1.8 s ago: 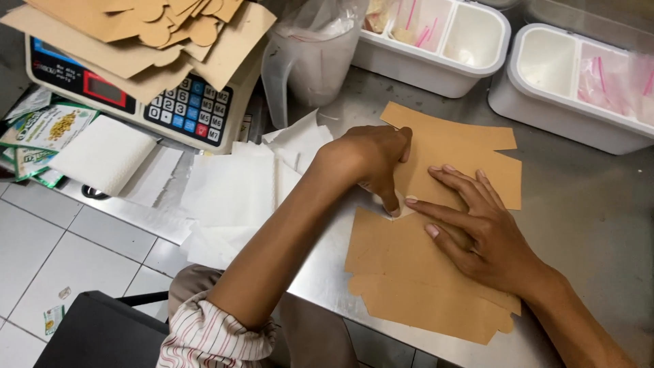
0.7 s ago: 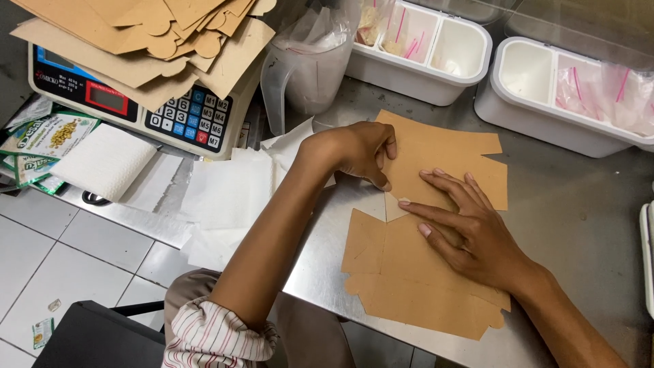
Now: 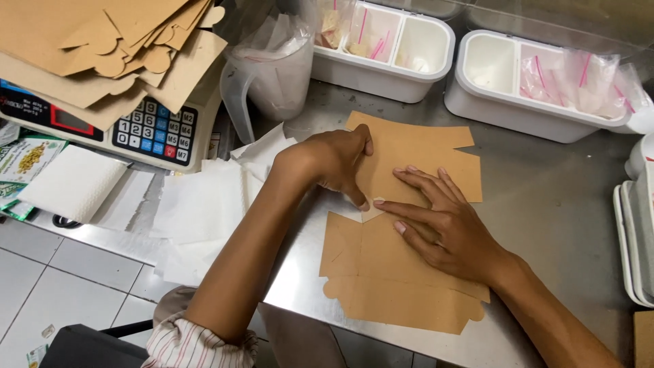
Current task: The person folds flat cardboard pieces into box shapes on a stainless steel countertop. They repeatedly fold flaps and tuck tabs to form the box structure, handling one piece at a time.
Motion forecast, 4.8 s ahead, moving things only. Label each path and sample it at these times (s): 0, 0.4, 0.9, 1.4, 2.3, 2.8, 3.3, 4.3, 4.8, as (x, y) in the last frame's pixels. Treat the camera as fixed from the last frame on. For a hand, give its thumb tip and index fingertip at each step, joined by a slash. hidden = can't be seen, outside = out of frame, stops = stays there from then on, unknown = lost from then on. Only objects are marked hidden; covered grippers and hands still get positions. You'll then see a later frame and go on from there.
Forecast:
brown cardboard box blank: (404, 223) (407, 221) (405, 225) (403, 223) (478, 182) (432, 158) (404, 200) (400, 216) (397, 229)
left hand: (364, 215)/(363, 159) (365, 224)/(368, 163) (361, 196)/(365, 164) (364, 225)/(372, 176) (382, 88)/(394, 66) (370, 114)/(364, 115) (359, 162)/(357, 149) (428, 223)/(419, 188) (421, 221)/(440, 149)
right hand: (398, 224)/(376, 205) (402, 223)/(378, 204) (400, 224)/(376, 206) (400, 230)/(383, 200) (565, 180)/(551, 158) (487, 164)/(493, 166) (452, 187)/(449, 189) (463, 177)/(466, 180) (450, 190)/(442, 188)

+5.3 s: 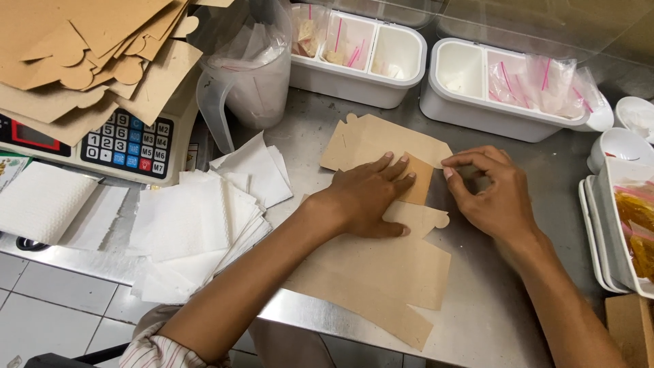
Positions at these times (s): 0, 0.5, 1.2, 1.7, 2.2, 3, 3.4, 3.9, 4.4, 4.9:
brown cardboard box blank: (380, 235) (381, 241) (378, 242) (378, 241) (378, 240) (395, 248) (414, 265) stops
left hand: (403, 232)/(410, 179) (399, 248)/(415, 188) (401, 251)/(417, 187) (399, 250)/(417, 187) (401, 237)/(417, 185) (391, 182)/(396, 160) (405, 211)/(392, 206) (388, 181)/(400, 158) (379, 218)/(397, 158) (384, 181)/(395, 157)
right hand: (450, 171)/(444, 164) (439, 179)/(437, 155) (426, 215)/(432, 153) (438, 185)/(440, 150) (445, 168)/(439, 158) (434, 186)/(432, 191) (424, 192)/(437, 205) (412, 206)/(423, 161) stops

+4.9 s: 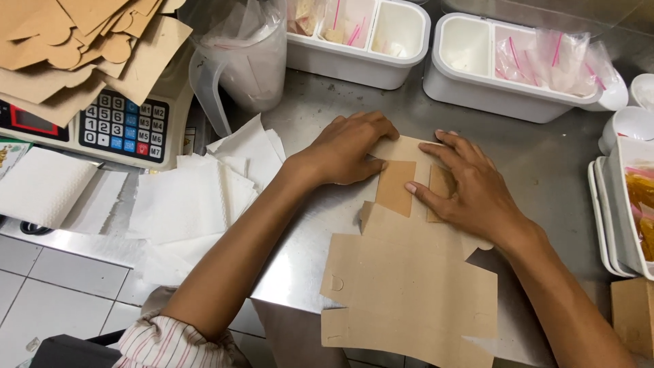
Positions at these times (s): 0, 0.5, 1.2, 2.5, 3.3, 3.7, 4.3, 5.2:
brown cardboard box blank: (413, 249) (414, 250) (415, 248) (415, 248) (415, 246) (413, 245) (461, 93) (385, 190)
left hand: (382, 163)/(395, 139) (377, 198)/(396, 141) (384, 161)/(395, 140) (388, 166)/(396, 140) (422, 177)/(377, 130) (404, 181)/(368, 179) (369, 60)/(385, 43) (381, 165)/(362, 181)
right hand: (411, 189)/(421, 146) (412, 190)/(423, 146) (413, 190)/(422, 146) (413, 190)/(421, 146) (442, 180)/(460, 136) (468, 176)/(498, 194) (563, 109)/(570, 108) (462, 208)/(444, 220)

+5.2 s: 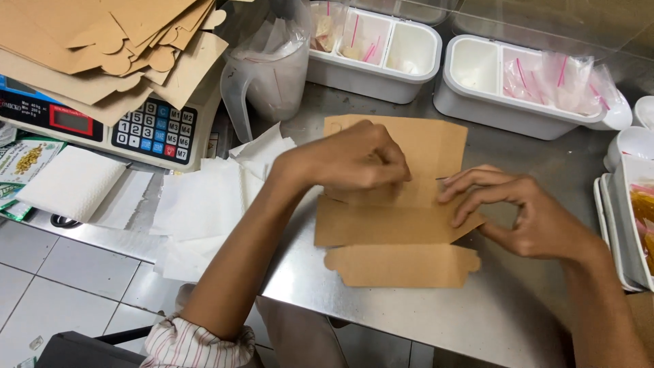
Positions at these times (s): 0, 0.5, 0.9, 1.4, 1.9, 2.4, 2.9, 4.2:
brown cardboard box blank: (399, 199) (385, 205) (383, 199) (383, 203) (386, 202) stops
left hand: (396, 175)/(377, 190) (409, 185)/(398, 190) (389, 127)/(385, 100) (371, 123)/(374, 116) (414, 178)/(396, 149) (407, 229)/(404, 144) stops
right hand: (471, 219)/(455, 229) (421, 235)/(414, 175) (420, 236)/(413, 197) (420, 242)/(420, 214) (420, 243)/(417, 212) (421, 229)/(419, 211) (426, 218)/(431, 216) (418, 236)/(426, 204)

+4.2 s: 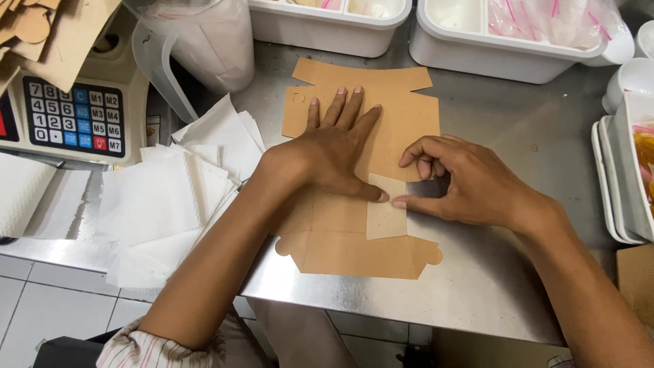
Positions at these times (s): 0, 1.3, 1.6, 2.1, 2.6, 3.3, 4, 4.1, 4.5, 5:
left hand: (383, 204)/(378, 106) (385, 205)/(378, 106) (384, 205)/(378, 107) (384, 205)/(377, 106) (384, 205)/(376, 108) (323, 170)/(290, 152) (308, 160)/(346, 152) (312, 158)/(350, 148) (315, 155)/(360, 126) (325, 189)/(335, 147)
right hand: (399, 209)/(405, 171) (400, 232)/(393, 168) (401, 206)/(391, 167) (402, 199)/(394, 165) (397, 232)/(381, 168) (400, 219)/(388, 159) (398, 222)/(355, 180) (395, 223)/(353, 179) (399, 222)/(348, 187) (399, 222)/(362, 199)

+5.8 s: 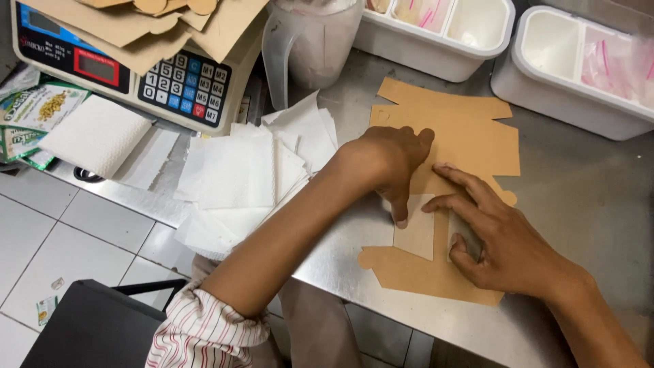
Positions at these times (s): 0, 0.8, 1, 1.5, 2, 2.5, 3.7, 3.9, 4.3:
brown cardboard box blank: (440, 190) (443, 185) (443, 186) (442, 185) (442, 186) (443, 187) (503, 129) (505, 166) (426, 204)
left hand: (399, 228)/(417, 153) (402, 208)/(412, 158) (400, 228)/(416, 154) (396, 246)/(423, 161) (397, 223)/(417, 163) (393, 241)/(428, 187) (478, 49)/(469, 18) (485, 62)/(481, 25) (417, 126)/(425, 113)
right hand: (459, 239)/(426, 210) (458, 238)/(429, 211) (457, 239)/(429, 210) (459, 239)/(428, 210) (458, 238)/(430, 211) (498, 241)/(451, 221) (599, 143)/(586, 137) (616, 149)/(616, 160) (505, 202)/(510, 220)

